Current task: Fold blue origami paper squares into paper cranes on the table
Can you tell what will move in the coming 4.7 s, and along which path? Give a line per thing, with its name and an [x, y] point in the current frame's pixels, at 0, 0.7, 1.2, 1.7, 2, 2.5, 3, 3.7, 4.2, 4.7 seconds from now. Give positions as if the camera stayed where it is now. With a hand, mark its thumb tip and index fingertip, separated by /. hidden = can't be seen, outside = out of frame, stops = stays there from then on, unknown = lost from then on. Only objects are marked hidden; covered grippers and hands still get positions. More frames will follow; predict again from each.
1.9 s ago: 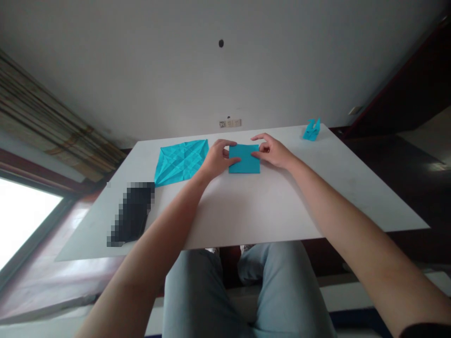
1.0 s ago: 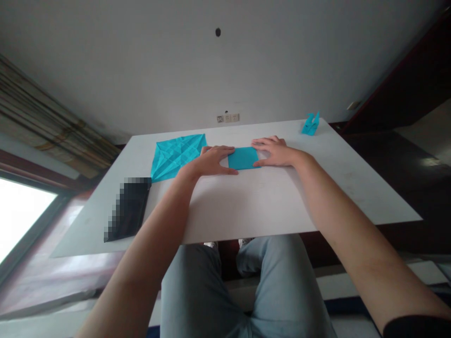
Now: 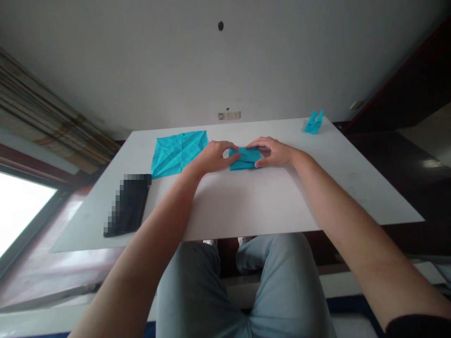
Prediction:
folded blue origami paper: [245, 159] [246, 158] [243, 157] [242, 161] [240, 154] [255, 125] [247, 144] [243, 144] [241, 144] [244, 131]
left hand: [239, 156]/[239, 154] [236, 149]/[233, 133] [234, 146]/[231, 131] [235, 151]/[235, 142] [233, 137]/[228, 139] [246, 144]/[239, 141] [237, 159]/[240, 155] [244, 157]/[242, 155] [242, 159]/[239, 156] [237, 133]/[235, 131]
right hand: [251, 168]/[243, 151] [249, 145]/[250, 140] [250, 148]/[251, 127] [250, 155]/[249, 131] [248, 148]/[250, 131] [258, 131]/[257, 126] [262, 142]/[253, 142] [249, 159]/[247, 155] [249, 162]/[248, 154] [248, 152]/[245, 143]

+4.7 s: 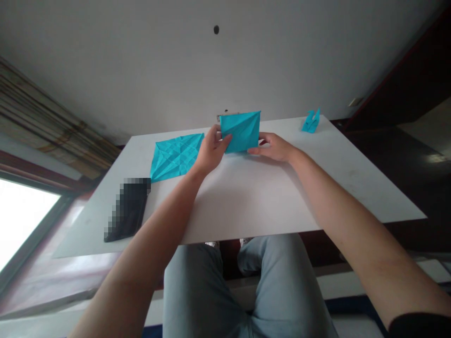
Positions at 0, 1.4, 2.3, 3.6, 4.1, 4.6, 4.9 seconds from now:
folded blue origami paper: [240, 132] [242, 127] [243, 164] [243, 153] [250, 158] [247, 163] [243, 165]
left hand: [234, 135]/[231, 133] [231, 128]/[225, 132] [240, 144]/[241, 148] [233, 146]/[229, 145] [242, 164]/[241, 155] [241, 160]/[245, 155] [243, 164]/[242, 150]
right hand: [245, 153]/[242, 144] [248, 134]/[248, 129] [257, 133]/[255, 137] [261, 120]/[254, 142] [251, 141]/[256, 139] [251, 163]/[252, 154] [251, 168]/[253, 158]

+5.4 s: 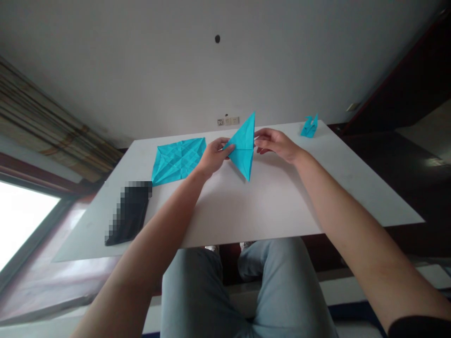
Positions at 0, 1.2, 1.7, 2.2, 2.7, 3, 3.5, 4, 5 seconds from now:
folded blue origami paper: [244, 147] [246, 147] [255, 150] [246, 168] [240, 155] [239, 152] [238, 148] [237, 151] [240, 154]
left hand: [238, 145]/[234, 145] [235, 138]/[235, 136] [244, 144]/[246, 143] [250, 166]/[248, 145] [235, 157]/[236, 145] [233, 150]/[237, 145] [228, 143]/[233, 134] [226, 149]/[232, 136] [239, 144]/[237, 136]
right hand: [251, 143]/[253, 138] [243, 150]/[243, 146] [244, 145]/[251, 140] [242, 160]/[248, 128] [246, 148]/[250, 130] [238, 150]/[246, 128] [243, 150]/[245, 140] [238, 154]/[238, 142] [245, 147]/[244, 145]

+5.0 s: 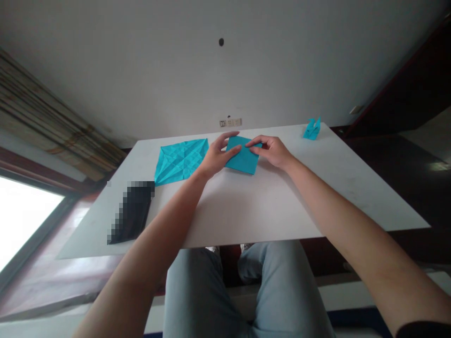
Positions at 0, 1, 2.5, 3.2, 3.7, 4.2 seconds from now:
folded blue origami paper: [242, 156] [250, 140] [244, 155] [244, 159] [242, 164] [244, 163]
left hand: [241, 146]/[239, 138] [233, 144]/[228, 141] [232, 153]/[233, 147] [235, 163]/[233, 142] [224, 161]/[236, 161] [240, 169]/[242, 157]
right hand: [247, 149]/[246, 147] [260, 137]/[258, 134] [249, 163]/[246, 156] [250, 151]/[249, 156] [249, 167]/[246, 160] [249, 164]/[246, 157]

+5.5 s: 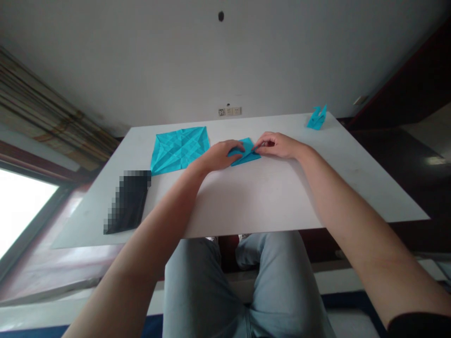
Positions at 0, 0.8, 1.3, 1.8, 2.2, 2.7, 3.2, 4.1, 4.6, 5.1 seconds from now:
folded blue origami paper: [245, 152] [249, 154] [251, 152] [251, 153] [248, 158] [249, 158] [254, 160] [249, 147] [245, 143] [246, 143]
left hand: [241, 155]/[247, 152] [247, 159]/[247, 150] [245, 165]/[247, 151] [235, 156]/[243, 153] [243, 156]/[241, 146] [247, 162]/[243, 154] [251, 175]/[250, 155] [254, 150]/[248, 145] [250, 135]/[245, 139] [251, 141]/[244, 139]
right hand: [254, 153]/[254, 151] [247, 156]/[247, 151] [250, 149]/[248, 147] [251, 154]/[247, 149] [249, 160]/[246, 152] [250, 160]/[248, 152] [253, 161]/[251, 145] [249, 142]/[250, 125] [248, 142]/[254, 142] [249, 142]/[253, 138]

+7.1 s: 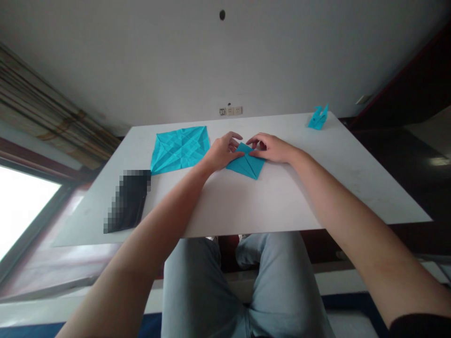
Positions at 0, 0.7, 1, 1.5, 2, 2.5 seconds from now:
folded blue origami paper: [247, 162] [251, 166] [250, 167] [252, 170] [248, 163] [250, 166]
left hand: [242, 155]/[241, 141] [244, 165]/[246, 162] [247, 162]/[242, 162] [247, 168]/[241, 160] [238, 149]/[240, 141] [245, 157]/[239, 157]
right hand: [248, 157]/[246, 148] [253, 157]/[256, 155] [249, 158]/[255, 155] [248, 165]/[255, 158] [244, 156]/[250, 150] [249, 154]/[261, 157]

